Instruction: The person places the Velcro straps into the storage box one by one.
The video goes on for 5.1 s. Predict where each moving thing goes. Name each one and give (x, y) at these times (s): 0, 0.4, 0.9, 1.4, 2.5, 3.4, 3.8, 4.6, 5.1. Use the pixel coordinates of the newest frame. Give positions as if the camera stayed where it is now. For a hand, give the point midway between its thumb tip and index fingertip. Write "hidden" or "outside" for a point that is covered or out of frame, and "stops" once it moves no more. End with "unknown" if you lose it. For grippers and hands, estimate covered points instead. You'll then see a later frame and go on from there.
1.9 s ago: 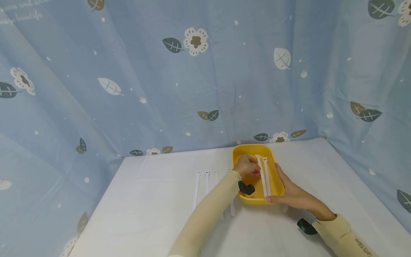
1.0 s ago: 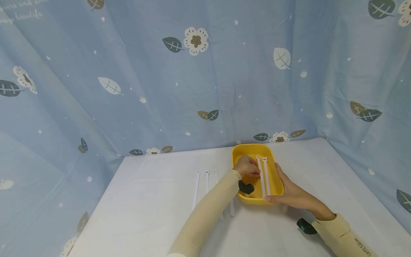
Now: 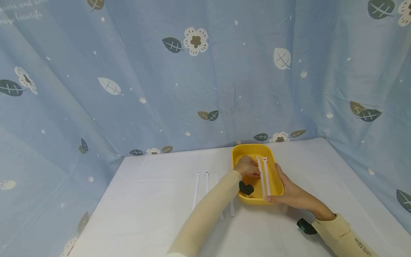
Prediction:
left hand: (260, 172) (260, 171) (260, 171) (260, 171) (245, 158) (198, 169) (195, 175) (194, 180) (195, 184)

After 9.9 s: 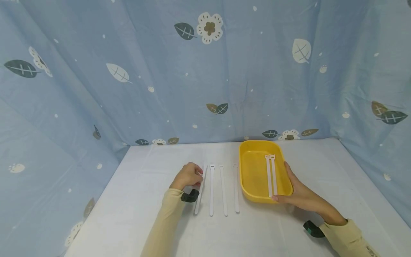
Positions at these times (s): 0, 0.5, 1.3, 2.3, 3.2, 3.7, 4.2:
white Velcro strap: (201, 188) (201, 187) (203, 180) (209, 170) (227, 161) (237, 156) (247, 156)
left hand: (200, 179) (200, 177) (200, 169) (205, 160) (222, 149) (234, 145) (244, 144)

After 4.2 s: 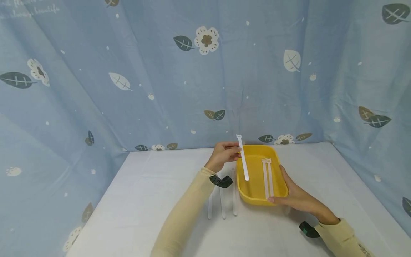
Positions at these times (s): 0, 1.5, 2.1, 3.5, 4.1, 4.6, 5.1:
white Velcro strap: (243, 158) (262, 168) (262, 172) (261, 178) stops
left hand: (240, 147) (259, 160) (259, 164) (258, 174) (258, 174) (261, 167) (251, 160)

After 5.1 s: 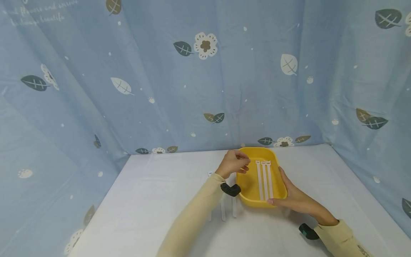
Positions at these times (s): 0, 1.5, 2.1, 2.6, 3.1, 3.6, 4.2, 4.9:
white Velcro strap: (210, 216) (210, 216) (210, 216) (206, 188) (206, 187) (205, 189) (205, 188) (202, 187)
left hand: (250, 162) (205, 168) (206, 176) (208, 182) (209, 186) (208, 185) (207, 184) (205, 182)

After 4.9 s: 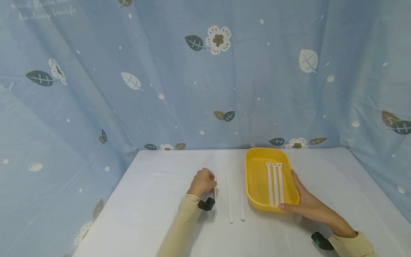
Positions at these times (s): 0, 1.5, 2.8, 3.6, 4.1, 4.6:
white Velcro strap: (215, 196) (219, 193) (227, 181) (237, 171) (246, 167) (253, 165)
left hand: (213, 182) (216, 177) (222, 166) (232, 156) (242, 152) (249, 152)

